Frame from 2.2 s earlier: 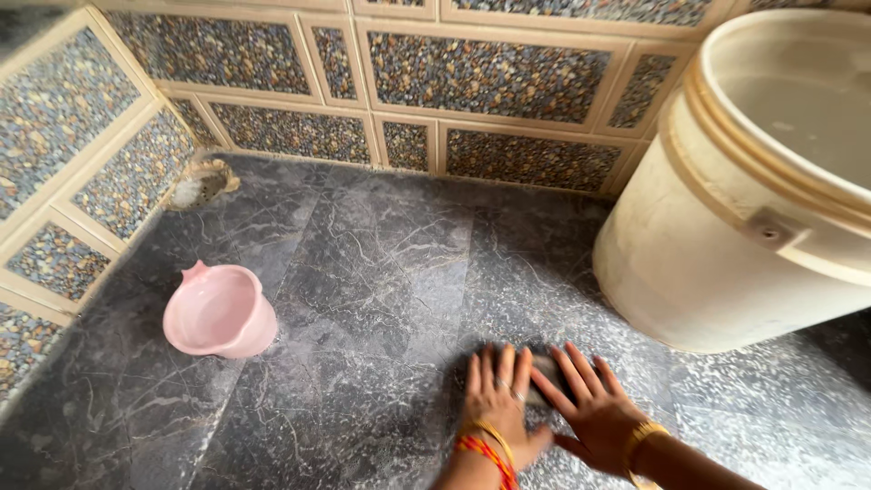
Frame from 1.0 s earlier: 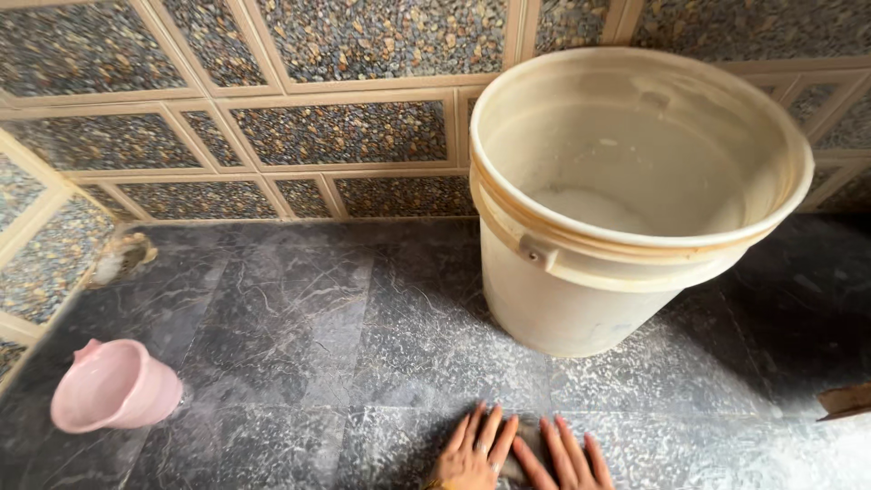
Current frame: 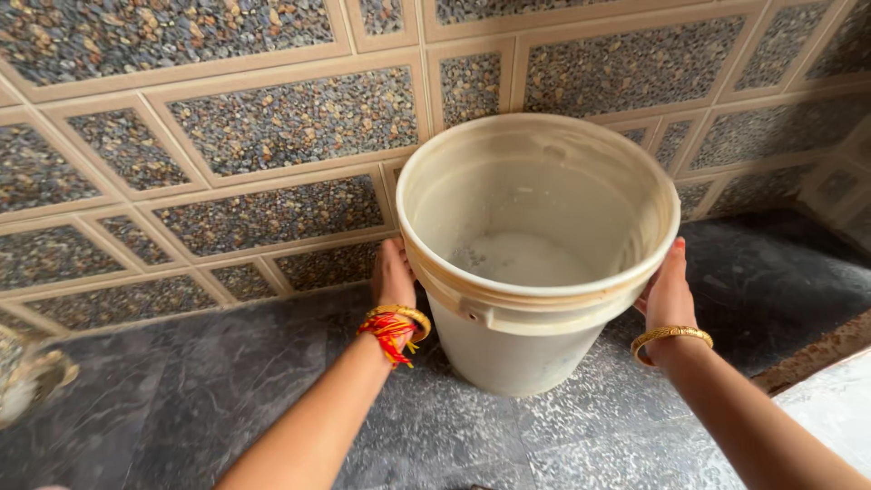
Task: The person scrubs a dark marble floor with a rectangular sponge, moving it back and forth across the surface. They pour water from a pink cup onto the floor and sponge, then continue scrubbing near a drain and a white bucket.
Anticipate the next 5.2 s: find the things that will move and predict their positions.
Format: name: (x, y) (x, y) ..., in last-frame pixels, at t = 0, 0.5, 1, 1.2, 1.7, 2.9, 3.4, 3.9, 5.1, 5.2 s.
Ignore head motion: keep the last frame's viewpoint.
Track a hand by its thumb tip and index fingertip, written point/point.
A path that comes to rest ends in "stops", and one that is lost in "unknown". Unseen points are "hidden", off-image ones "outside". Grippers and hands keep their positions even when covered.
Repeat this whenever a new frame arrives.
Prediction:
dark rectangular scrubbing sponge: outside outside outside outside outside outside (558, 487) (512, 455) (408, 298) (431, 302)
large white plastic bucket: (533, 252) (539, 262) (395, 280) (322, 292) (154, 325) (197, 316) stops
left hand: (391, 239)/(412, 250) (400, 222)/(435, 217) (252, 266)/(286, 251) (159, 290)/(200, 269) outside (409, 308)/(400, 276) outside/(552, 451) (494, 489)/(487, 414) (415, 320)/(386, 289) (436, 327)/(412, 294)
right hand: (680, 244)/(643, 242) (657, 271)/(624, 271) (505, 292)/(503, 276) (430, 300)/(435, 279) (273, 325)/(294, 303) (407, 409)/(417, 358) outside/(554, 469) (500, 474)/(500, 445) (415, 320)/(401, 298) (440, 321)/(424, 296)

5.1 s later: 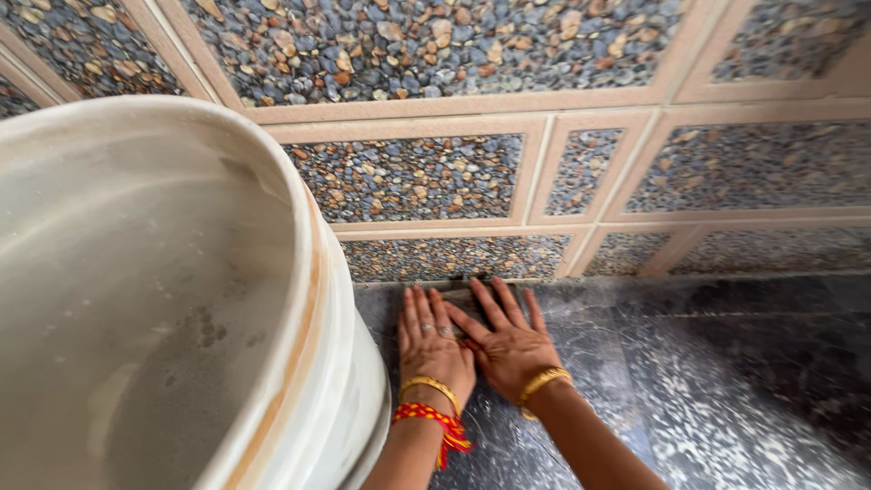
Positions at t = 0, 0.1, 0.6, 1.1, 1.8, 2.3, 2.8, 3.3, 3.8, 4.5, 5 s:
dark rectangular scrubbing sponge: (460, 309) (493, 322) (542, 332) (443, 301) (617, 308) (564, 303) outside (645, 475) (620, 300) (749, 350) (754, 470)
left hand: (465, 340)/(431, 288) (493, 355)/(466, 300) (516, 340)/(516, 304) (436, 329)/(422, 286) (597, 328)/(593, 295) (538, 332)/(535, 296) outside/(590, 464) outside/(613, 417) (606, 349)/(588, 269) (727, 439)/(702, 329) outside/(722, 434)
right hand: (466, 345)/(450, 306) (503, 354)/(484, 309) (552, 360)/(532, 319) (454, 333)/(434, 297) (631, 340)/(617, 299) (592, 333)/(556, 286) outside outside/(632, 440) (607, 331)/(602, 285) (711, 373)/(727, 327) outside/(744, 432)

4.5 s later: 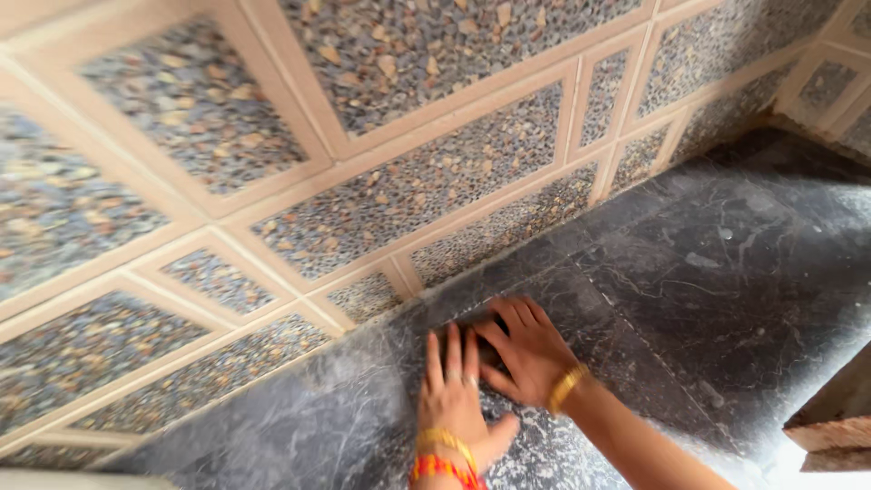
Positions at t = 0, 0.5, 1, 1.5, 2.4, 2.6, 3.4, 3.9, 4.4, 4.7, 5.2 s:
dark rectangular scrubbing sponge: (478, 347) (518, 452) (492, 276) (525, 387) (553, 391) (560, 424) outside outside outside outside outside
rusty brown door: (836, 415) (836, 415) (836, 415) (836, 415) (836, 415) (836, 415) outside outside outside outside outside
left hand: (513, 417)/(464, 332) (533, 465)/(511, 413) (528, 335)/(485, 268) (566, 460)/(512, 363) (579, 467)/(530, 372) outside/(538, 394) outside/(852, 393) outside outside outside (550, 468)/(535, 414)
right hand: (482, 367)/(478, 322) (520, 468)/(514, 409) (501, 305)/(490, 258) (525, 407)/(521, 345) (548, 413)/(540, 355) (553, 438)/(550, 379) (737, 457)/(736, 420) outside outside outside outside/(639, 461)

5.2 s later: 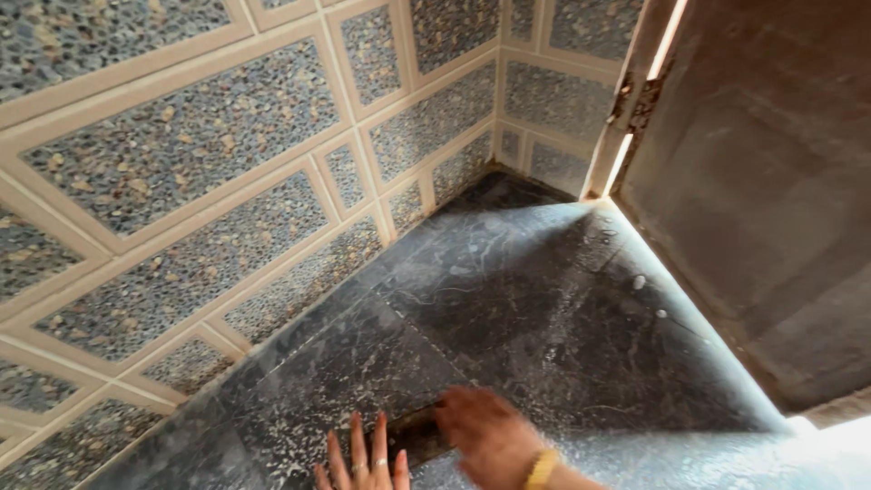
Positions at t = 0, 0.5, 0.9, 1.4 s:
dark rectangular scrubbing sponge: (411, 437) (445, 374) (507, 299) (551, 366)
left hand: (400, 454)/(383, 414) (461, 411)/(442, 368) (499, 331)/(491, 297) (524, 411)/(511, 355)
right hand: (464, 464)/(445, 417) (462, 414)/(454, 362) (501, 339)/(504, 297) (529, 411)/(530, 349)

